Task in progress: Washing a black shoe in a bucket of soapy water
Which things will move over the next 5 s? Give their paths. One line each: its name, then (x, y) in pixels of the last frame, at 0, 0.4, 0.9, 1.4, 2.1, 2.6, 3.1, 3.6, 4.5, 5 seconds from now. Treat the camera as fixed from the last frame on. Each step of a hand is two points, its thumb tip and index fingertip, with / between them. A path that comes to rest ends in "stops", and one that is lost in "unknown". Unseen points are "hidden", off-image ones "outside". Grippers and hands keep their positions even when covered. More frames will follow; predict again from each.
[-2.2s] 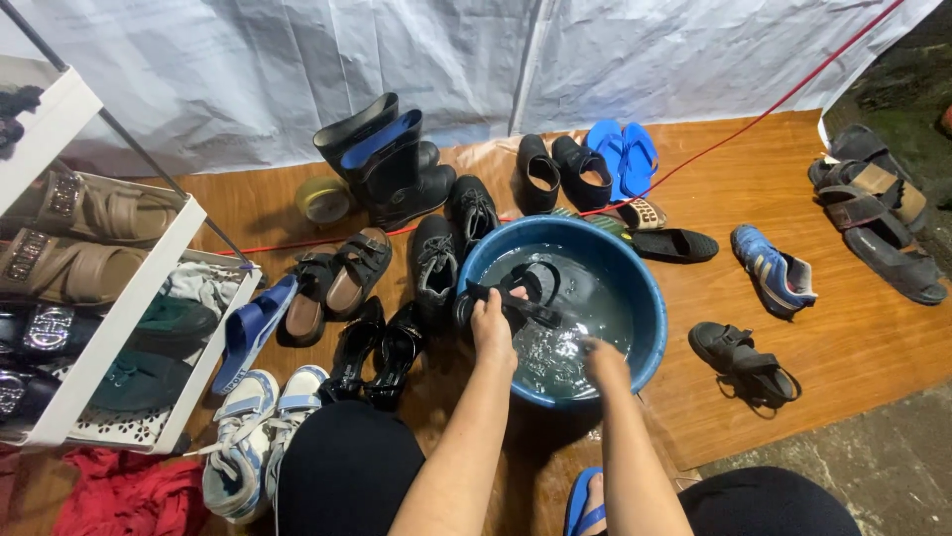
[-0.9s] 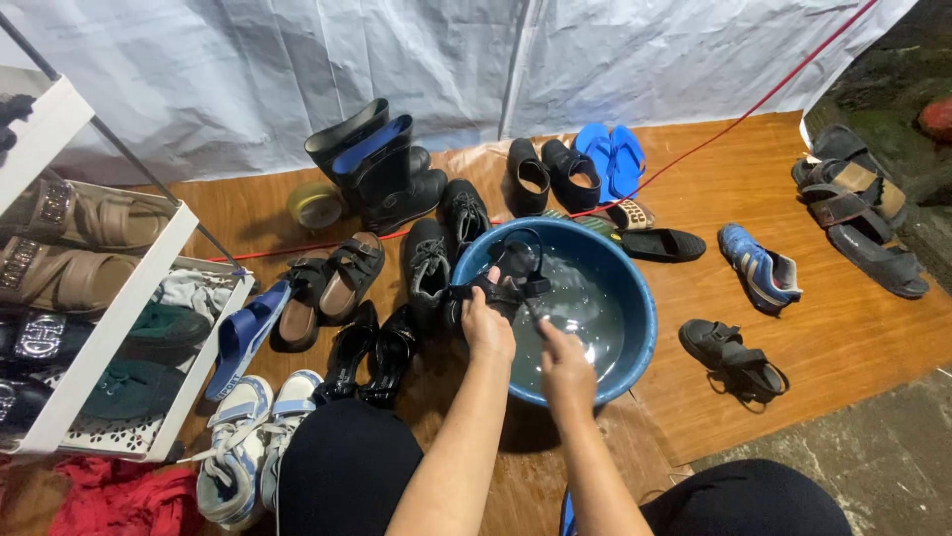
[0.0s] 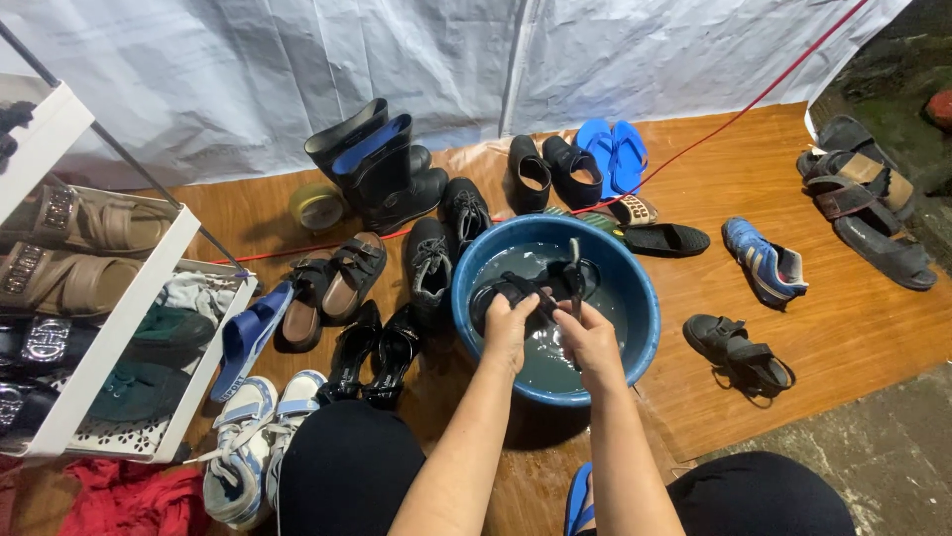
black strappy sandal: (531, 296) (514, 297) (502, 293) (495, 295) (493, 296) (496, 295) (527, 297) (505, 292) (522, 297) (516, 293)
dark toothbrush: (576, 274) (596, 319) (564, 335) (517, 309) (544, 311) (558, 305) (567, 272) (608, 286) (544, 316) (545, 323)
left hand: (543, 294)/(528, 286) (522, 289)/(511, 288) (489, 286)/(497, 293) (490, 284)/(487, 291) (488, 286)/(480, 298) (487, 279)/(478, 293) (516, 285)/(509, 295) (505, 284)/(491, 298) (511, 287)/(508, 297) (499, 285)/(500, 292)
right hand: (556, 314)/(559, 306) (602, 343)/(599, 325) (576, 359)/(567, 339) (540, 344)/(533, 326) (561, 345)/(559, 327) (577, 343)/(576, 324) (543, 310)/(549, 301) (601, 316)/(608, 310) (561, 355)/(555, 326) (554, 359)/(552, 335)

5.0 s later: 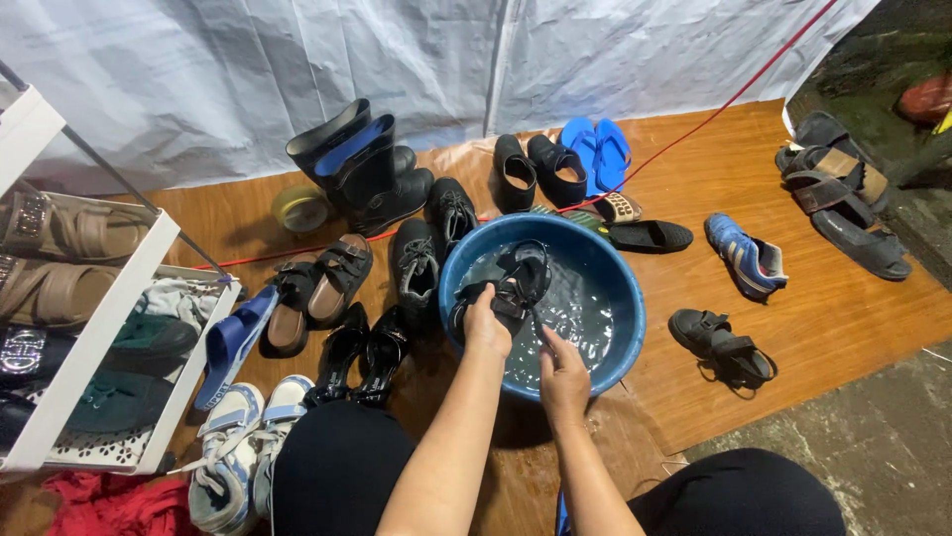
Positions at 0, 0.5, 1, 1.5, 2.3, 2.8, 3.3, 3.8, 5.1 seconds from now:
dark toothbrush: (534, 317) (533, 312) (550, 310) (564, 305) (546, 332) (551, 310) (561, 308) (561, 309) (566, 300)
right hand: (543, 353)/(542, 329) (543, 352)/(541, 323) (555, 348)/(558, 325) (568, 344)/(572, 324) (549, 354)/(540, 344) (558, 347)/(556, 320) (566, 341)/(569, 322) (567, 342)/(568, 320) (580, 342)/(577, 317)

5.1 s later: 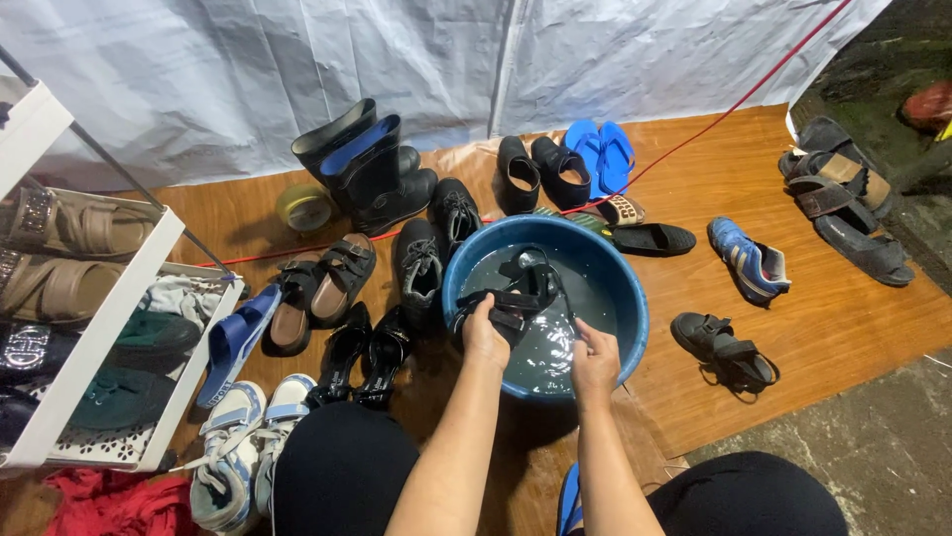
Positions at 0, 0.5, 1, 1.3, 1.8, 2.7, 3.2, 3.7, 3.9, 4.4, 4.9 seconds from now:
black strappy sandal: (509, 299) (525, 315) (519, 307) (506, 301) (510, 296) (508, 290) (504, 290) (510, 291) (503, 291) (512, 292) (497, 284)
dark toothbrush: (567, 302) (584, 295) (568, 296) (563, 302) (571, 335) (571, 301) (587, 305) (570, 300) (574, 305) (569, 300) (596, 300)
left hand: (490, 292)/(492, 303) (521, 298)/(515, 306) (509, 294)/(502, 306) (501, 296)/(487, 302) (492, 297)/(489, 298) (518, 317)/(524, 299) (510, 312)/(513, 305) (523, 314)/(524, 307) (517, 306)/(518, 299) (528, 319)/(528, 308) (498, 300)/(498, 288)
right hand: (580, 344)/(578, 319) (589, 338)/(591, 316) (581, 337)/(578, 312) (578, 341)/(572, 315) (579, 358)/(578, 336) (597, 332)/(592, 314) (615, 339)/(608, 320) (596, 333)/(587, 316) (606, 340)/(595, 321) (594, 335)/(587, 316) (620, 339)/(614, 320)

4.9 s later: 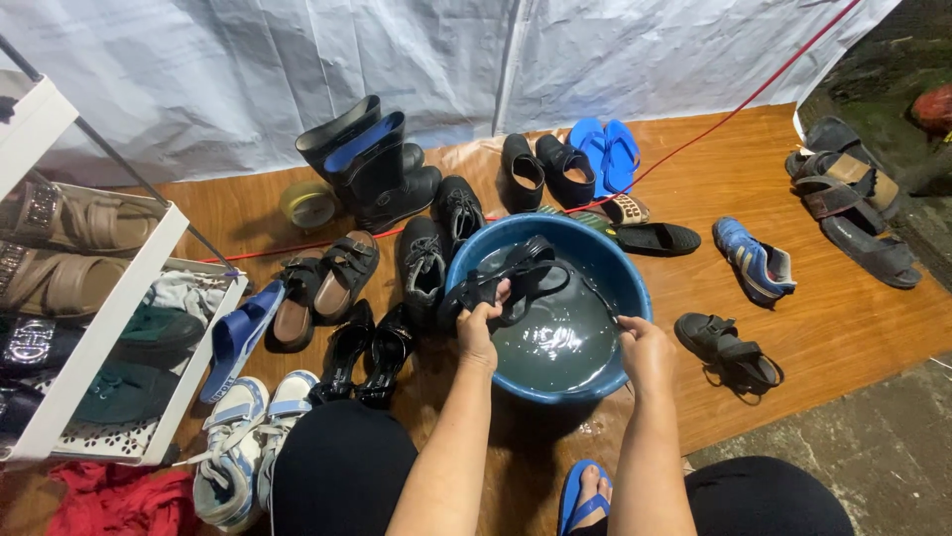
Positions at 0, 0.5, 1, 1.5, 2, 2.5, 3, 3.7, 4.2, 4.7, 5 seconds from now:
black strappy sandal: (503, 281) (519, 292) (513, 289) (528, 304) (517, 288) (526, 292) (524, 291) (533, 316) (504, 289) stops
dark toothbrush: (601, 299) (556, 341) (557, 303) (574, 289) (563, 301) (577, 298) (558, 305) (593, 283) (544, 304) (574, 299) (570, 308)
left hand: (503, 298)/(503, 286) (492, 299)/(498, 299) (474, 294)/(485, 297) (504, 294)/(511, 301) (478, 287)/(492, 289) (480, 291)/(498, 292) (483, 295)/(499, 297) (529, 311)/(523, 315) (514, 281)/(507, 293) (535, 316)/(531, 311) (536, 316)/(535, 312)
right hand: (624, 339)/(618, 320) (568, 357)/(559, 352) (570, 334)/(564, 309) (585, 328)/(581, 302) (578, 341)/(574, 315) (584, 340)/(585, 316) (568, 339)/(566, 316) (600, 329)/(603, 305) (565, 340)/(557, 319) (589, 336)/(584, 313) (588, 348)/(581, 328)

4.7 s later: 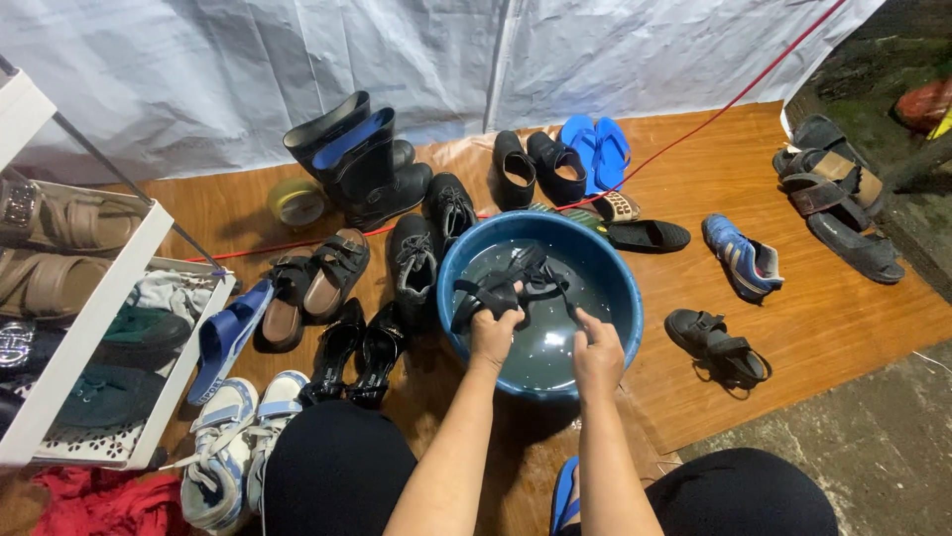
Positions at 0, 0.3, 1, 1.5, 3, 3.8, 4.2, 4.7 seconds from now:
dark toothbrush: (565, 298) (562, 306) (579, 304) (552, 298) (566, 337) (524, 303) (529, 300) (541, 299)
left hand: (527, 315)/(523, 310) (528, 315)/(527, 311) (519, 327)/(506, 330) (516, 319)/(509, 311) (500, 323)/(496, 302) (498, 307)/(498, 292) stops
right hand: (581, 335)/(575, 311) (580, 346)/(573, 326) (588, 340)/(585, 324) (558, 330)/(558, 310) (571, 344)/(572, 334) (530, 328)/(532, 314) (533, 328)/(535, 314) (545, 322)/(545, 309)

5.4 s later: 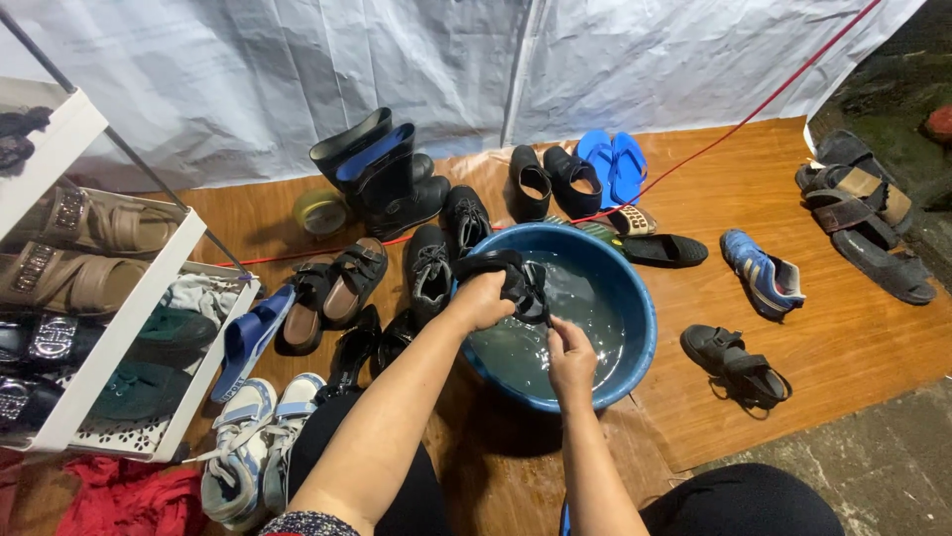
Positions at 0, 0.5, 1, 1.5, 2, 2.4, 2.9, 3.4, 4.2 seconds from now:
black strappy sandal: (506, 281) (507, 283) (500, 292) (506, 290) (512, 291) (503, 287) (509, 283) (502, 303) (504, 286)
dark toothbrush: (541, 305) (556, 305) (570, 304) (544, 304) (553, 302) (559, 290) (547, 299) (542, 361) (562, 284)
left hand: (510, 312)/(505, 293) (511, 313)/(508, 294) (500, 320)/(503, 299) (510, 321)/(510, 298) (512, 323)/(511, 300) (507, 319)/(509, 291) (514, 314)/(512, 294) (504, 331)/(507, 316) (503, 305)/(507, 304)
right hand: (549, 333)/(549, 319) (562, 337)/(563, 325) (579, 345)/(574, 326) (553, 335)/(549, 320) (567, 335)/(563, 317) (568, 331)/(568, 312) (557, 332)/(558, 315) (561, 370)/(562, 373) (573, 324)/(574, 306)

